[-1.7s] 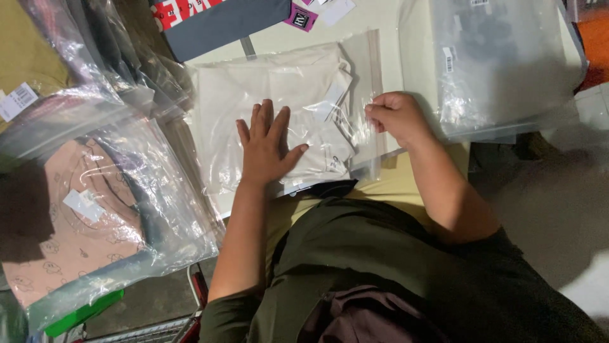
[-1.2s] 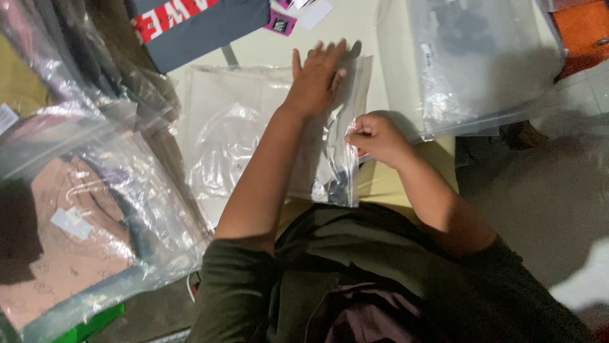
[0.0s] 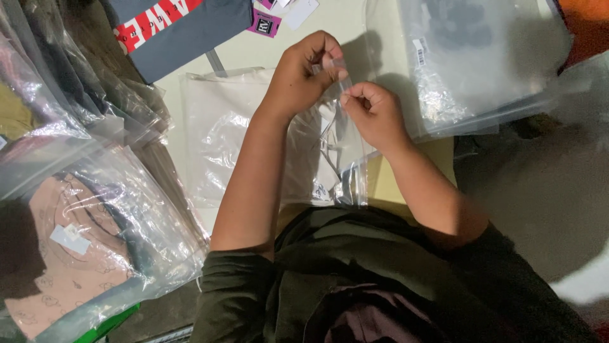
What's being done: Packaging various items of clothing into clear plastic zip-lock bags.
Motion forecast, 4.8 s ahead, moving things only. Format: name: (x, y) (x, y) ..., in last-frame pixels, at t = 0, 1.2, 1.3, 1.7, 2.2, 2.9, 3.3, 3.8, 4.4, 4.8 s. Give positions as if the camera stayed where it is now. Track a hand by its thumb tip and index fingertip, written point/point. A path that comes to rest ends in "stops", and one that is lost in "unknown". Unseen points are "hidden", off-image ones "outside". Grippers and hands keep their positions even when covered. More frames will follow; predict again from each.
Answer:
cream garment in clear zip-lock bag: (274, 138) (278, 123) (272, 126) (244, 153) (126, 298) (12, 336) outside outside outside outside
left hand: (342, 73)/(337, 62) (304, 75)/(274, 49) (272, 97)/(238, 79) (232, 187)/(204, 190) (222, 248)/(207, 249) outside (105, 319)/outside (188, 258)/(199, 271) (181, 260)/(195, 261) (186, 262)/(202, 264)
right hand: (343, 97)/(344, 100) (367, 127)/(370, 118) (369, 138)/(372, 120) (368, 141)/(365, 124) (340, 147)/(338, 138) (138, 226)/(144, 218) (156, 244)/(155, 237) (173, 247)/(166, 240) (141, 230)/(152, 230) (138, 210)/(157, 216)

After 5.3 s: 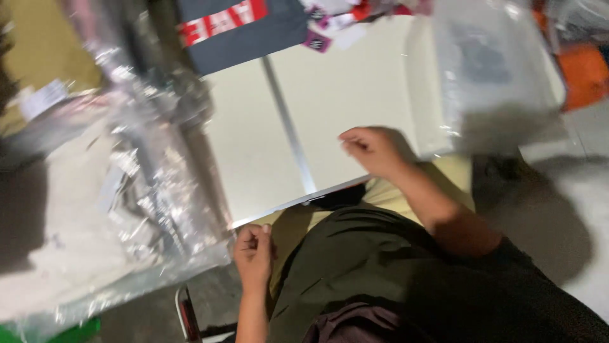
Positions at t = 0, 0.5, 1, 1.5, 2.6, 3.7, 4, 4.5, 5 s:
empty clear zip-lock bag: (490, 76) (490, 76) (467, 87) (469, 86) (447, 114) (438, 105) (452, 94) (423, 102) (270, 106)
left hand: (265, 227)/(265, 238) (367, 206)/(359, 204) (463, 147)/(476, 133) (481, 152)/(488, 128) (451, 160)/(477, 144) (429, 155)/(437, 137) (462, 165)/(481, 140) (409, 125)/(415, 124) (162, 137)/(174, 118)
right hand: (344, 146)/(340, 138) (502, 161)/(510, 136) (528, 148)/(535, 137) (494, 145)/(494, 135) (463, 160)/(469, 160) (480, 189)/(490, 182) (493, 165)/(505, 159) (421, 152)/(435, 127) (428, 149)/(440, 110)

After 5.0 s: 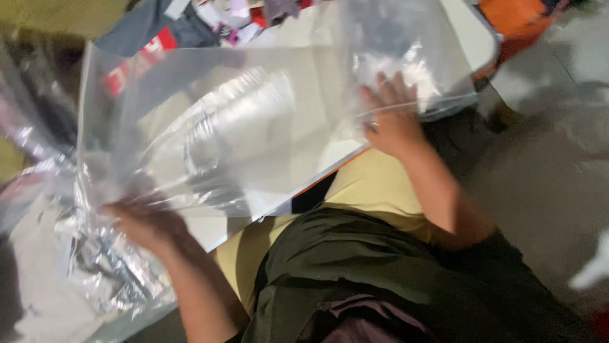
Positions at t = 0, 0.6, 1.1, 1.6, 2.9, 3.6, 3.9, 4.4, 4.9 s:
empty clear zip-lock bag: (214, 133) (244, 135) (243, 150) (227, 161) (201, 166) (208, 170) (211, 168) (214, 172) (219, 173)
gray shirt with red stripe: (157, 40) (157, 40) (157, 40) (157, 40) (132, 65) (172, 70) (174, 72) (213, 105) (206, 77)
left hand: (97, 212)/(105, 189) (281, 213)/(277, 205) (226, 198)/(213, 179) (271, 234)/(256, 217) (241, 198)/(228, 194) (240, 199)/(228, 195) (241, 199)/(229, 194) (239, 205)/(231, 205) (241, 208)/(236, 217)
right hand: (367, 128)/(363, 88) (312, 177)/(319, 158) (309, 174)/(302, 145) (230, 119)/(222, 119) (172, 61)/(167, 62) (189, 79)/(196, 56) (188, 76)/(195, 56) (233, 103)/(226, 82) (234, 76)/(226, 53)

